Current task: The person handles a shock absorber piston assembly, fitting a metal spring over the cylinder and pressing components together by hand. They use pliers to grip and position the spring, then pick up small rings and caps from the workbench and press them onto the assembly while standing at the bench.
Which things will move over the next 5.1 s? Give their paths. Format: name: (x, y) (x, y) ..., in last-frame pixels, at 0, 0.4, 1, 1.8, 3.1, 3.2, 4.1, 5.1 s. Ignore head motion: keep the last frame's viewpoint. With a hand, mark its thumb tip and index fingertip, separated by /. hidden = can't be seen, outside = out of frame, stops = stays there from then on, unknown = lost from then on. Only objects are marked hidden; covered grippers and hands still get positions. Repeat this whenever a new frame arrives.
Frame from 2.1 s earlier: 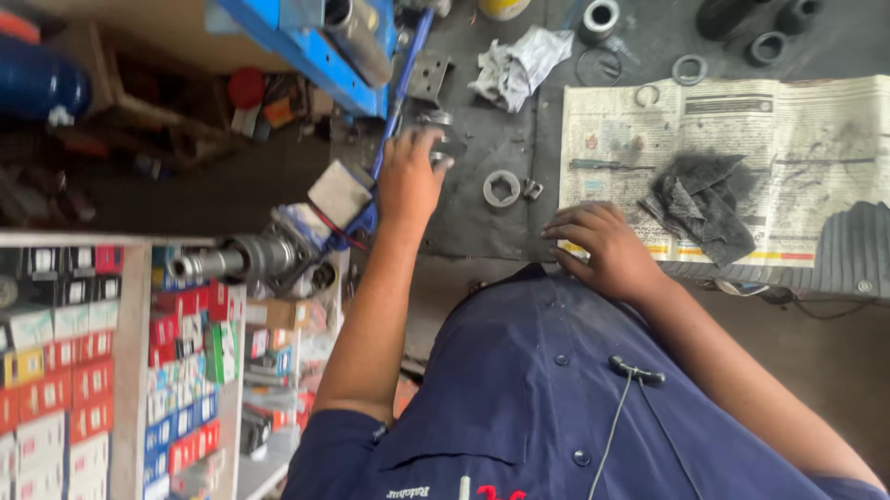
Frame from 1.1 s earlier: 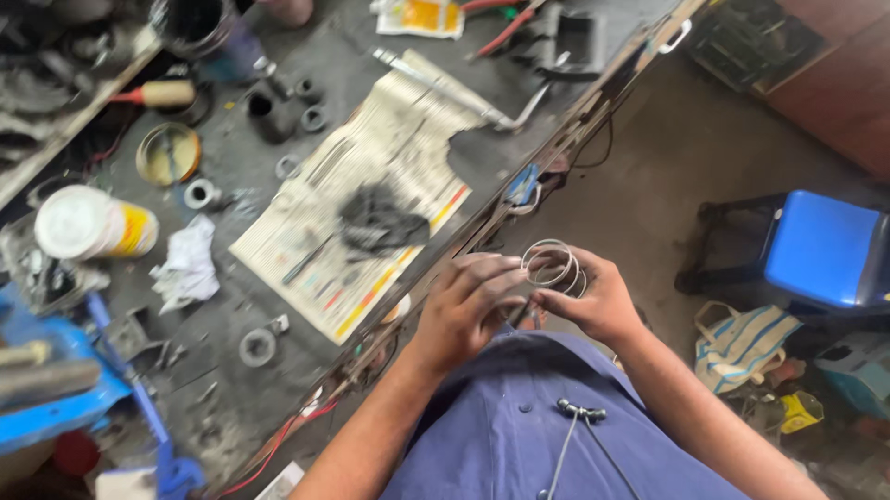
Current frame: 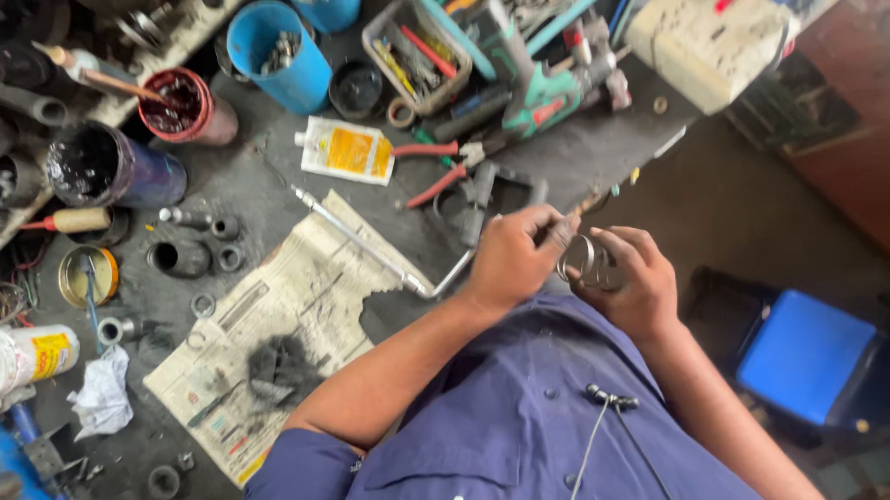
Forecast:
metal coil spring: (581, 258) (642, 139) (622, 83) (623, 59) (627, 55) (629, 54) (447, 86) (447, 101)
pliers with faded red handles: hidden hidden hidden outside (589, 86) (589, 93) (492, 171) (479, 166)
left hand: (570, 221)/(560, 233) outside outside outside (583, 108)/(548, 106) (582, 122)/(549, 105) (519, 168)/(515, 170) (496, 154)/(495, 158)
right hand: (572, 270)/(597, 234) (625, 166)/(629, 124) (619, 108)/(602, 74) (624, 87)/(600, 55) (631, 90)/(596, 39) (636, 89)/(595, 41) outside outside

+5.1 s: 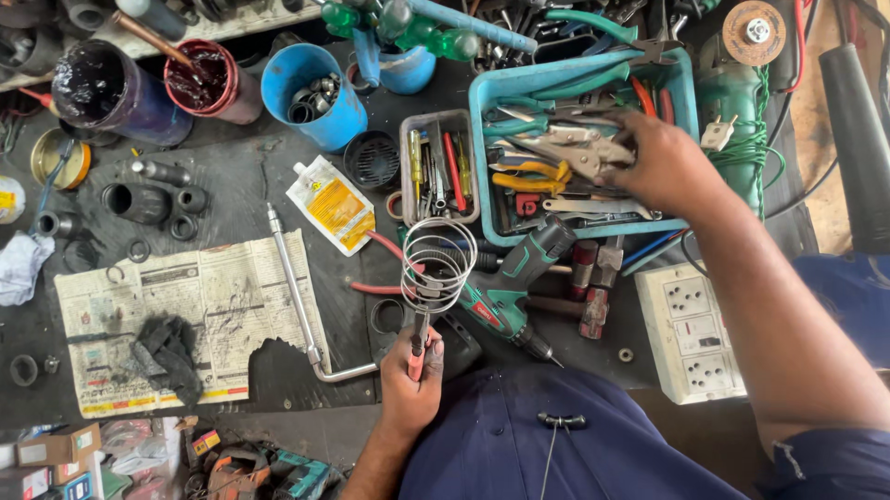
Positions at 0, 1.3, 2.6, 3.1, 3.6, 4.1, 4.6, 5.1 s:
metal coil spring: (437, 264) (425, 251) (432, 250) (475, 206) (445, 208) (467, 205) (442, 219) (383, 298)
pliers with faded red handles: (419, 342) (415, 335) (419, 339) (450, 309) (429, 311) (447, 307) (426, 324) (370, 349)
orange-handled pliers: (644, 97) (644, 97) (644, 97) (649, 100) (655, 103) (731, 111) (538, 347) (424, 313)
teal-handled long-nose pliers: (526, 124) (596, 123) (578, 115) (578, 115) (578, 115) (578, 115) (578, 115) hidden
red-handled cutters: hidden hidden hidden hidden (684, 153) (687, 176) (692, 211) hidden
left hand: (440, 342)/(437, 344) (439, 341)/(435, 340) (445, 345)/(441, 344) (470, 334)/(466, 330) (456, 339)/(451, 333) (473, 339)/(467, 338) (457, 360)/(452, 359) (397, 381)/(395, 373)
right hand: (596, 178)/(612, 118) (614, 180)/(604, 123) (642, 147)/(664, 115) unknown

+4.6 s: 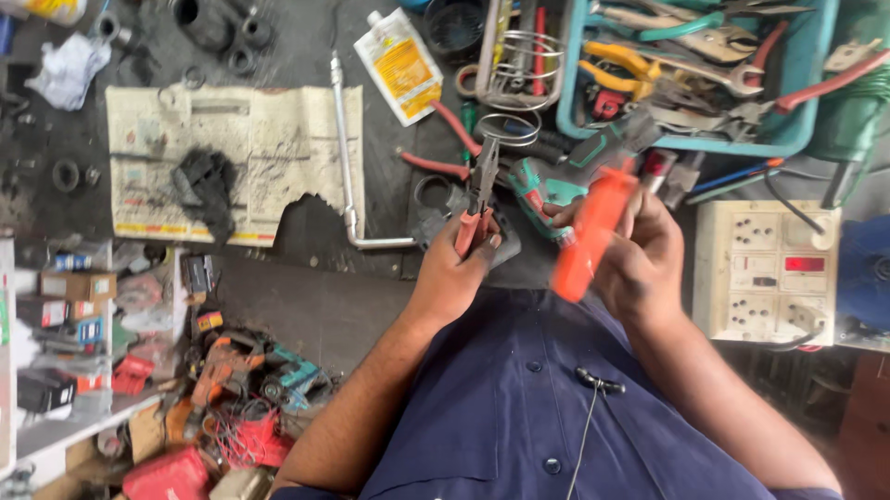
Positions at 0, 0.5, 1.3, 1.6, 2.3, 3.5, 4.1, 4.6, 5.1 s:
metal coil spring: (521, 86) (435, 170) (336, 186) (327, 195) (312, 198) (386, 184) stops
pliers with faded red handles: (476, 199) (409, 220) (309, 239) (294, 247) (279, 254) (335, 268) stops
orange-handled pliers: (598, 222) (479, 193) (365, 310) (333, 312) (304, 313) (387, 282) stops
left hand: (498, 241)/(492, 240) (429, 255)/(428, 250) (303, 254)/(299, 233) (293, 254)/(278, 235) (279, 252)/(260, 236) (331, 291)/(340, 263) (335, 295)/(336, 250) (333, 294)/(330, 250) (336, 292)/(339, 267)
right hand: (598, 239)/(604, 210) (497, 231)/(479, 221) (338, 330)/(344, 293) (309, 343)/(301, 306) (282, 332)/(263, 313) (356, 302)/(347, 276) stops

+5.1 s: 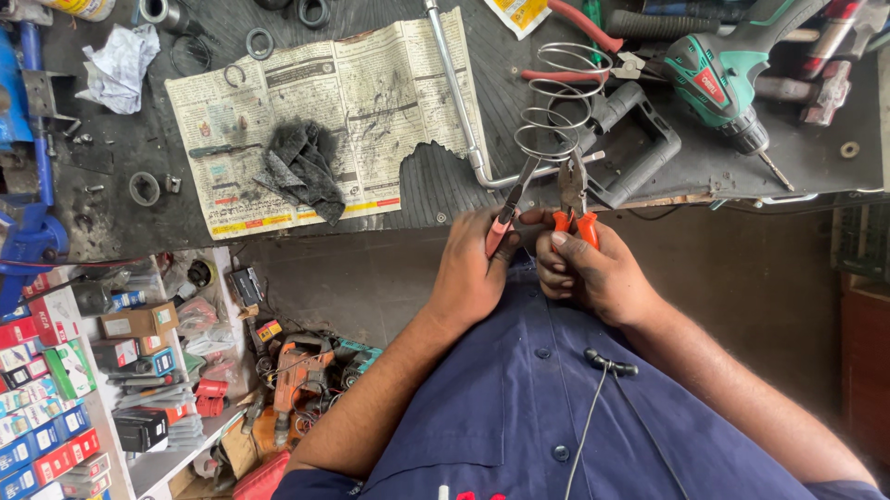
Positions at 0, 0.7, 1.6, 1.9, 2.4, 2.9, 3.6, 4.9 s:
metal coil spring: (560, 101) (563, 97) (554, 106) (556, 109) (565, 115) (560, 121) (549, 128) (569, 122)
pliers with faded red handles: (509, 208) (512, 214) (505, 219) (505, 222) (513, 228) (511, 232) (511, 232) (505, 222)
orange-handled pliers: (574, 208) (580, 208) (568, 216) (568, 216) (575, 223) (572, 225) stops
left hand: (514, 236)/(510, 208) (521, 236)/(517, 222) (511, 242)/(508, 227) (510, 244)/(507, 230) (524, 252)/(520, 240) (527, 256)/(527, 240) (533, 265)/(527, 280) (512, 251)/(515, 230)
right hand: (557, 234)/(526, 219) (553, 226)/(556, 179) (546, 226)/(553, 175) (545, 229)/(549, 183) (537, 242)/(550, 241) (545, 237)/(546, 242) (532, 240)/(534, 246) (538, 259)/(550, 251)

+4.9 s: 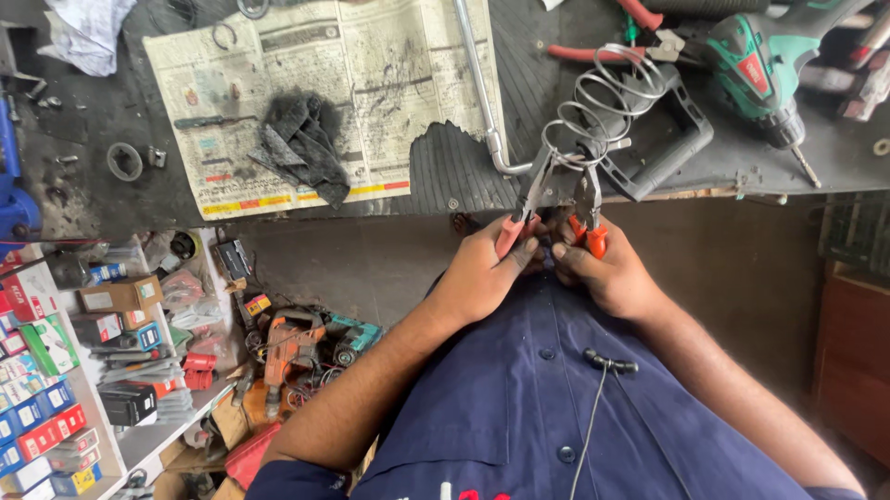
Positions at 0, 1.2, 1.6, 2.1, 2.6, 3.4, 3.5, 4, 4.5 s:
metal coil spring: (602, 106) (589, 115) (602, 115) (599, 119) (596, 122) (582, 112) (580, 113) (579, 109) (584, 116)
pliers with faded red handles: (526, 211) (509, 212) (520, 212) (521, 224) (523, 227) (511, 223) (512, 223) (522, 217) (527, 220)
orange-handled pliers: (590, 219) (594, 229) (604, 230) (603, 229) (600, 232) (581, 224) (577, 222) (580, 217) (585, 219)
left hand: (533, 242)/(536, 220) (517, 237)/(525, 211) (525, 246)/(546, 228) (524, 251)/(536, 225) (526, 253)/(536, 235) (520, 243)/(517, 228) (520, 242)/(519, 225) (522, 237)/(515, 221) (533, 241)/(526, 233)
right hand: (558, 251)/(571, 243) (568, 266)/(583, 256) (590, 276)/(596, 261) (585, 275)/(594, 261) (581, 276)/(590, 261) (551, 246)/(538, 217) (551, 240)/(539, 214) (552, 226)/(554, 236) (542, 225)/(551, 235)

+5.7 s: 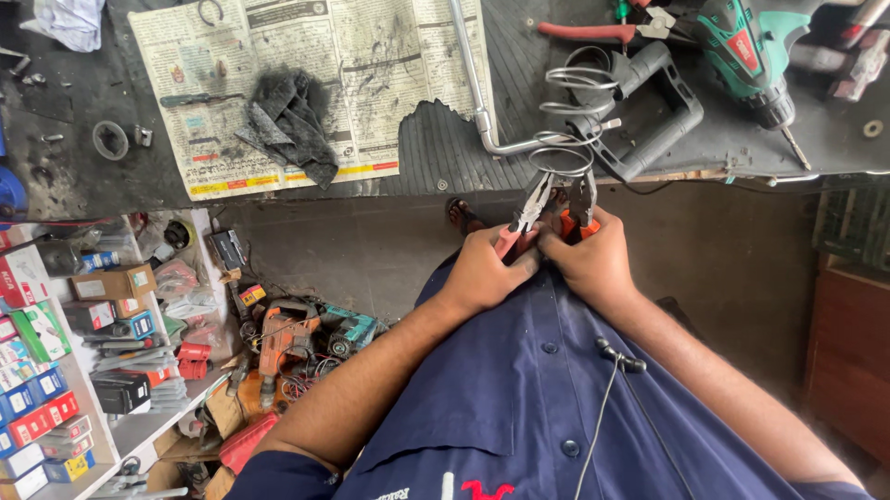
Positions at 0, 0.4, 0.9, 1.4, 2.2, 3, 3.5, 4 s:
metal coil spring: (573, 119) (574, 126) (571, 132) (591, 110) (629, 83) (570, 126) (487, 173) (423, 228)
pliers with faded red handles: (524, 222) (526, 224) (521, 228) (524, 206) (526, 39) (532, 34) stops
orange-handled pliers: (581, 218) (583, 220) (578, 226) (592, 209) (657, 164) (652, 156) outside hidden
left hand: (537, 261)/(537, 238) (536, 266)/(538, 248) (535, 269)/(533, 262) (530, 244)/(529, 231) (526, 86)/(519, 29) (591, 147)/(568, 118) (497, 211)/(479, 190) (410, 265)/(407, 241)
right hand: (542, 232)/(548, 228) (545, 240)/(555, 238) (542, 243)/(551, 245) (553, 217)/(559, 216) (613, 174)/(632, 188) (648, 173)/(627, 183) outside outside

